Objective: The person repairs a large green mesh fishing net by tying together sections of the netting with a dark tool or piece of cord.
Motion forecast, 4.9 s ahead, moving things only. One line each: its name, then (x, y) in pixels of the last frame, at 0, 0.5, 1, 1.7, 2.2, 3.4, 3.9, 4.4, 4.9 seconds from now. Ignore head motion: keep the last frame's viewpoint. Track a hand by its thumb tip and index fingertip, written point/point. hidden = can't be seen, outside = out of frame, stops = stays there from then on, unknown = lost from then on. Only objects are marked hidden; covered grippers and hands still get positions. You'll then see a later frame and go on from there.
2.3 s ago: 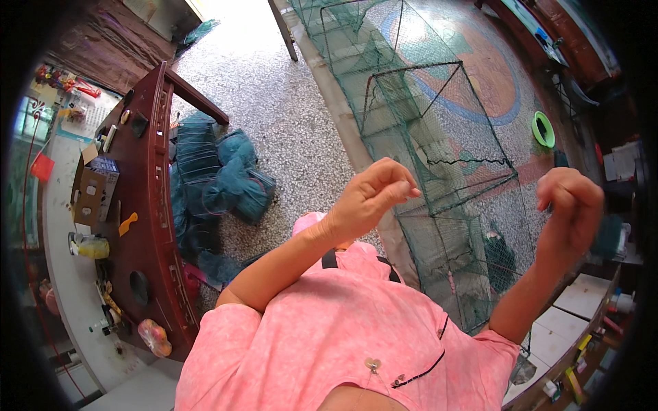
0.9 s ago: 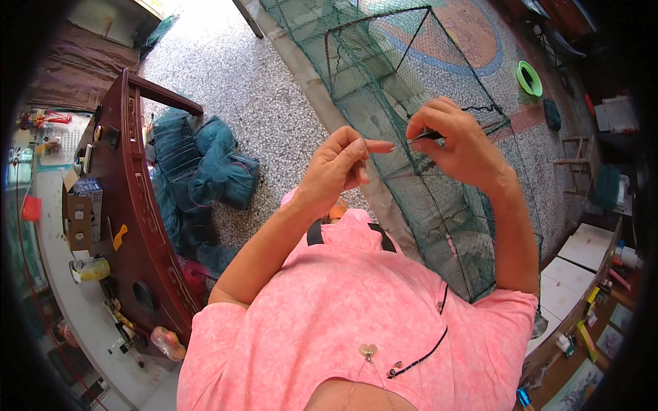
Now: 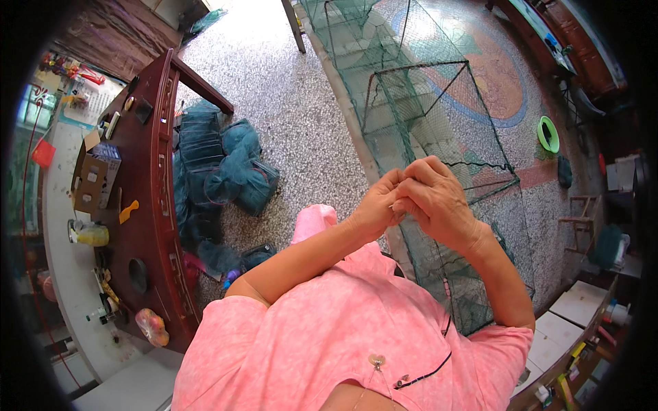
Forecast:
dark netting needle with twine: (531, 154) (592, 128) (523, 154) (467, 174) (430, 181) (603, 186) (469, 166) (456, 162) (462, 156)
long green mesh fishing trap net: (427, 144) (441, 146) (449, 147) stops
left hand: (414, 184)/(415, 185) (433, 215)/(447, 195) (402, 144)/(405, 154) (399, 159)/(400, 170) (399, 171)/(403, 169) (406, 143)/(408, 152) (391, 143)/(393, 153) (392, 150)/(393, 160) (390, 152)/(391, 161)
right hand: (397, 211)/(399, 205) (564, 150)/(554, 149) unknown

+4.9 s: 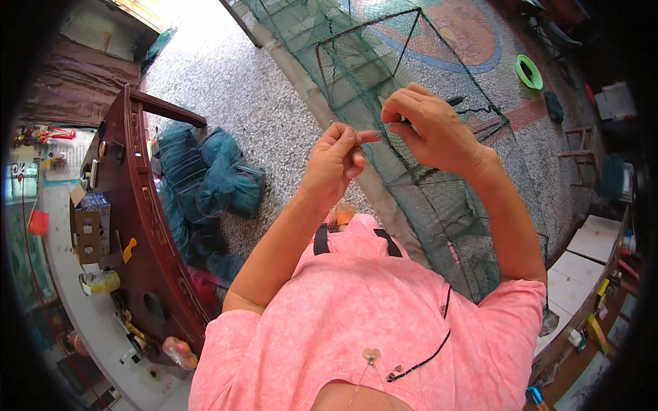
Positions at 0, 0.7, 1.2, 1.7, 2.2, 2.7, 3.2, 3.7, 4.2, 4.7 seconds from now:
dark netting needle with twine: (427, 112) hidden hidden (591, 86) (434, 111) (415, 112) (446, 102) (489, 91) (545, 81) (387, 93)
long green mesh fishing trap net: (409, 103) (389, 101) (388, 99) (403, 105) (404, 103) (401, 102) (396, 102) (394, 102) (404, 106) (405, 102)
left hand: (349, 127)/(352, 136) (378, 137)/(374, 127) (383, 134)/(383, 125) (352, 109)/(358, 117) (336, 112)/(342, 124) (339, 119)/(344, 130) (368, 129)/(363, 127) (381, 129)/(380, 123) (343, 93)/(350, 101) (360, 107)/(361, 109)
right hand: (399, 127)/(398, 118) (372, 156)/(370, 145) (280, 206)/(283, 196) unknown

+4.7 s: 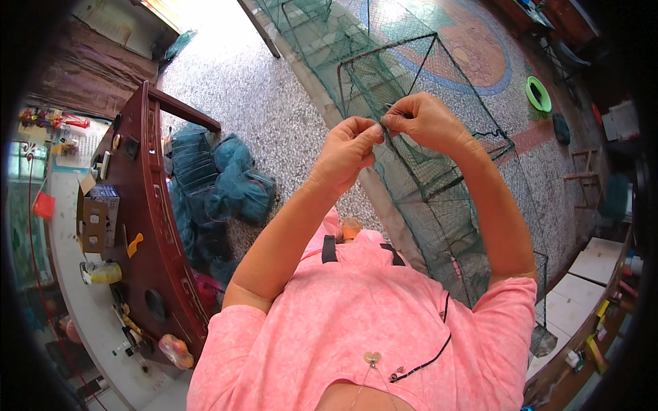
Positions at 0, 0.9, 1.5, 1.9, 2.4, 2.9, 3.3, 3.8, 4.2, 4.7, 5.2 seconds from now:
dark netting needle with twine: (403, 113) (403, 109) (418, 120) (430, 128) (427, 124) (424, 122) (401, 131) (437, 134) (508, 145) (451, 102) (432, 117)
left hand: (377, 125)/(379, 128) (377, 113)/(368, 115) (381, 120)/(380, 120) (380, 121)/(378, 122) (379, 124)/(378, 122) (379, 124)/(375, 125) (369, 115)/(373, 120) (391, 138)/(387, 117) (393, 137)/(387, 127) (346, 105)/(351, 111) (354, 118)/(357, 124)
right hand: (386, 122)/(392, 127) (383, 111)/(389, 116) (413, 92)/(409, 96) (411, 135)/(411, 131) (405, 134)/(403, 128) (399, 134)/(399, 128) (380, 144)/(384, 138) (329, 181)/(326, 173) (596, 56)/(584, 82) (416, 110)/(413, 101) (407, 121)/(412, 115)

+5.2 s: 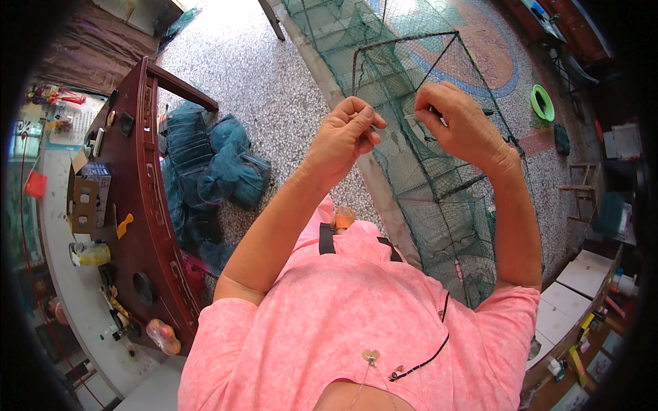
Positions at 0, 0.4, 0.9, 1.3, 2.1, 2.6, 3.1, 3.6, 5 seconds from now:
dark netting needle with twine: (447, 115) (433, 115) hidden hidden (408, 186) (402, 165) (425, 140) (393, 108) (505, 174)
long green mesh fishing trap net: (430, 121) (429, 122) (415, 116) (401, 94) (409, 82) (409, 86) (402, 77) (350, 29) (352, 30)
left hand: (366, 108)/(368, 114) (366, 113)/(368, 120) (392, 116)/(389, 113) (379, 117)/(378, 111) (430, 101)/(423, 104) (419, 121)/(414, 121) (425, 107)/(421, 106) (413, 155)/(416, 159) (267, 15)/(269, 16)
right hand: (421, 116)/(427, 111) (413, 118)/(415, 112) (383, 133)/(384, 126) (304, 89)/(315, 83) (403, 164)/(407, 156) (401, 146)/(408, 147) (413, 119)/(419, 126) (422, 85)/(425, 91) (552, 128)/(539, 144)

